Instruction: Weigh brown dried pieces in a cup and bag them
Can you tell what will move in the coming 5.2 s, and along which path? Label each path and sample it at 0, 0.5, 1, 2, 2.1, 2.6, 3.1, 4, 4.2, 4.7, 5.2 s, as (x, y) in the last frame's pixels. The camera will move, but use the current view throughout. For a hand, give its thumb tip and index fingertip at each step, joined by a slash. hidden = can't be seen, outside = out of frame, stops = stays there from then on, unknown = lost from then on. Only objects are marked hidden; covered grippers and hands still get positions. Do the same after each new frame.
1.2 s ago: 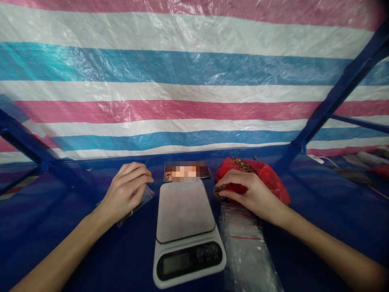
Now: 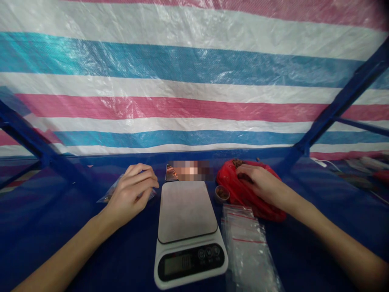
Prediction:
right hand: (244, 179)/(234, 179) (246, 170)/(242, 170) (225, 186)/(220, 185) (249, 169)/(244, 175) (255, 172)/(253, 177) (247, 179)/(234, 177) unknown

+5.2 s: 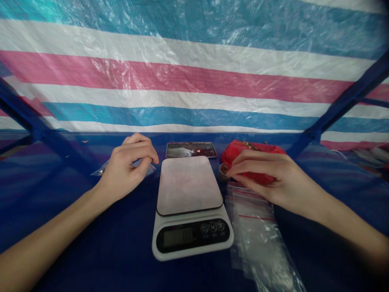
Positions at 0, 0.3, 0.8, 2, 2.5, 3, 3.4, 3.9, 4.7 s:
right hand: (234, 177)/(228, 181) (225, 201)/(225, 206) (223, 199)/(224, 206) (258, 162)/(251, 163) (265, 142)/(259, 149) (233, 161)/(233, 162) (234, 154)/(227, 157) (222, 166)/(219, 168) (230, 162)/(227, 159)

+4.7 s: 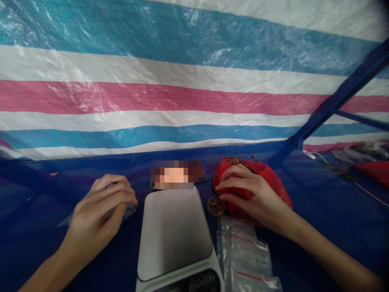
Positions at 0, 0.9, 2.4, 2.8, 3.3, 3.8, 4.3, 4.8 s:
left hand: (127, 196)/(136, 206) (122, 191)/(130, 203) (123, 192)/(131, 203) (123, 192)/(131, 203) (123, 191)/(132, 204) (122, 192)/(131, 204) (120, 191)/(130, 204) (118, 192)/(129, 205)
right hand: (219, 193)/(215, 191) (199, 191)/(195, 188) (219, 204)/(213, 203) (242, 178)/(235, 176) (245, 175)/(236, 177) (246, 168)/(240, 170) (249, 163)/(242, 163) (227, 193)/(221, 194)

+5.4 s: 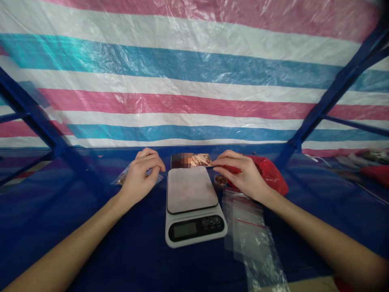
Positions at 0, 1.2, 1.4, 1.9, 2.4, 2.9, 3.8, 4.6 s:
small clear cup: (220, 182) (220, 182) (220, 182) (220, 182) (220, 182) (217, 178) (217, 173) (217, 173)
right hand: (214, 166)/(210, 164) (218, 177)/(217, 177) (219, 179)/(217, 178) (222, 168)/(218, 171) (223, 192)/(214, 172) (214, 187)/(211, 170) unknown

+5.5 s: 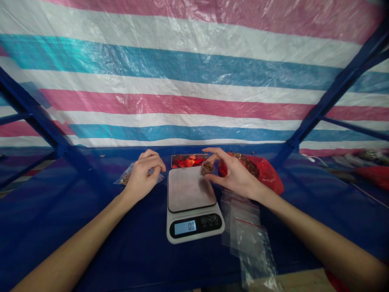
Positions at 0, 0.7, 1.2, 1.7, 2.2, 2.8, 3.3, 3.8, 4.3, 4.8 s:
small clear cup: (208, 170) (196, 179) stops
clear zip bag with red seal: (254, 250) (254, 250) (250, 219) (231, 179) (223, 175) (219, 177) stops
left hand: (159, 164)/(165, 173) (145, 156)/(153, 162) (148, 159)/(156, 164) (151, 159)/(158, 166) (151, 159)/(159, 167) (153, 160)/(160, 167) stops
right hand: (206, 175)/(202, 152) (253, 222)/(253, 217) (241, 200)/(242, 207) (239, 166)/(238, 174) (225, 156)/(221, 158) (246, 164)/(244, 168) (220, 157)/(220, 160) (195, 169)/(194, 173) (194, 167)/(191, 171) (209, 155)/(204, 158)

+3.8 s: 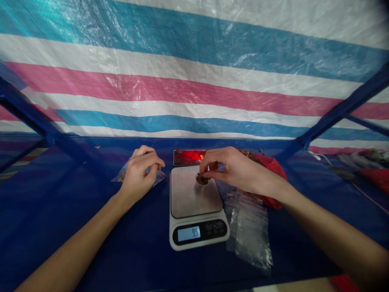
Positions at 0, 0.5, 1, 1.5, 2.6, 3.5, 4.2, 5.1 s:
clear zip bag with red seal: (225, 187) (225, 187) (225, 187) (222, 177) (203, 135) (191, 126) hidden (172, 157)
left hand: (155, 160)/(165, 168) (155, 161)/(164, 168) (156, 160)/(165, 168) (155, 160)/(165, 169) (208, 129)/(221, 122) (192, 128)/(200, 123) (191, 135)/(206, 132) (174, 155)/(178, 154)
right hand: (202, 174)/(201, 179) (201, 171)/(197, 176) (219, 159)/(213, 162) (223, 169)/(214, 166) (212, 110)/(207, 117) (209, 132)/(190, 133) (200, 145)/(188, 143) (210, 181)/(210, 158)

